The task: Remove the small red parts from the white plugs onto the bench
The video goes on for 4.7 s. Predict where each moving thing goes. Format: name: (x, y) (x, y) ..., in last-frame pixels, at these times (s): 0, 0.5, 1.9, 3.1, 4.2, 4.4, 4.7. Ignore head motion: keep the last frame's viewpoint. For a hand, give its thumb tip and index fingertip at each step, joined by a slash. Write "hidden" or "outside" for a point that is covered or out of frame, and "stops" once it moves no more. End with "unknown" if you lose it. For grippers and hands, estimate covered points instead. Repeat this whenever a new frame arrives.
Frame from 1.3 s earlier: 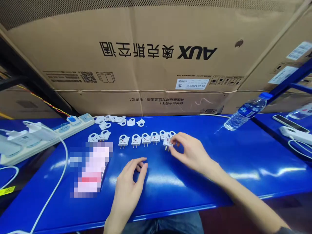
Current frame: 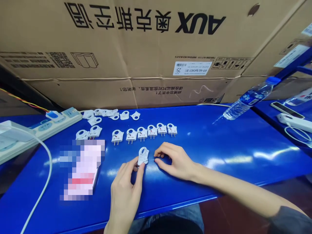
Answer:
white plug with ring: (143, 156) (149, 158) (180, 128) stops
white plug with ring: (172, 129) (172, 129) (156, 146) (152, 162) (150, 160) (150, 158) (164, 133)
small red part with black wire: (171, 128) (171, 128) (154, 145) (154, 162) hidden hidden (155, 160)
left hand: (143, 165)/(141, 158) (149, 170)/(149, 158) (148, 169)/(149, 158) (152, 172)/(153, 164) (150, 170)/(150, 161) stops
right hand: (157, 159)/(156, 158) (155, 165)/(152, 161) (164, 152)/(162, 151) (156, 163)/(155, 162) (155, 166)/(155, 162) (157, 162)/(155, 159) (173, 137)/(170, 136)

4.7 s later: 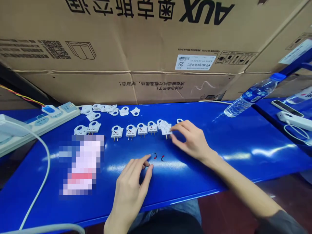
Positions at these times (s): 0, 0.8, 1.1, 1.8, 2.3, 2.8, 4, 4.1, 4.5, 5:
white plug with ring: (165, 129) (175, 130) (175, 127) (172, 126) stops
white plug with ring: (160, 123) (160, 123) (160, 123) (160, 123) (160, 123) (164, 140) (166, 141) (166, 141) (164, 137) (164, 136)
small red part with black wire: (161, 125) (161, 125) (161, 125) (161, 125) (161, 125) hidden (164, 140) (164, 140) (157, 150) (160, 155)
right hand: (173, 133)/(171, 132) (185, 131)/(177, 127) (180, 131)/(177, 130) (175, 129)/(174, 127) (169, 133)/(165, 124) (162, 146)/(160, 140) (166, 138)/(164, 140) (166, 138)/(163, 140) (162, 149)/(158, 149) (171, 140)/(165, 138)

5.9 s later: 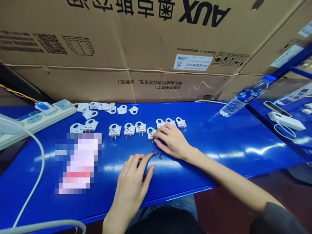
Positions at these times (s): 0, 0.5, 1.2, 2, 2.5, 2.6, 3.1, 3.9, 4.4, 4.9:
white plug with ring: (152, 133) (150, 142) (153, 145) (149, 140) (150, 131) (151, 126) stops
small red part with black wire: (151, 134) (150, 142) (151, 143) (150, 157) stops
small red part with black wire: (139, 127) (139, 127) (139, 127) (139, 127) (139, 127) (139, 127) (139, 127) (137, 127) (151, 145) (152, 151)
left hand: (152, 165)/(153, 154) (152, 164)/(151, 152) (152, 165)/(152, 151) (153, 165)/(151, 148) (153, 165)/(152, 148) (153, 166)/(152, 149) (152, 166)/(152, 151) (151, 166)/(151, 151) (149, 165)/(150, 156) (149, 166)/(151, 155)
right hand: (154, 140)/(153, 138) (153, 144)/(148, 140) (152, 141)/(151, 142) (158, 144)/(156, 144) (155, 136)/(154, 135) (156, 131)/(154, 130) (155, 127)/(154, 125) (139, 124)/(138, 127) (154, 140)/(153, 143) (131, 126)/(129, 127)

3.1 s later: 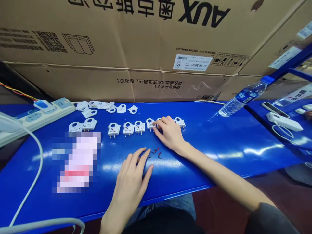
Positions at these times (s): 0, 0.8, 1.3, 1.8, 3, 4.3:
small red part with black wire: (138, 126) (136, 126) (150, 145) (150, 150) stops
small red part with black wire: (128, 128) (128, 128) (128, 128) (128, 127) (153, 145) (153, 145)
right hand: (154, 127)/(153, 125) (139, 123)/(137, 126) (153, 139)/(152, 143) (130, 125)/(129, 126) (146, 135)/(145, 137) (113, 121)/(112, 125)

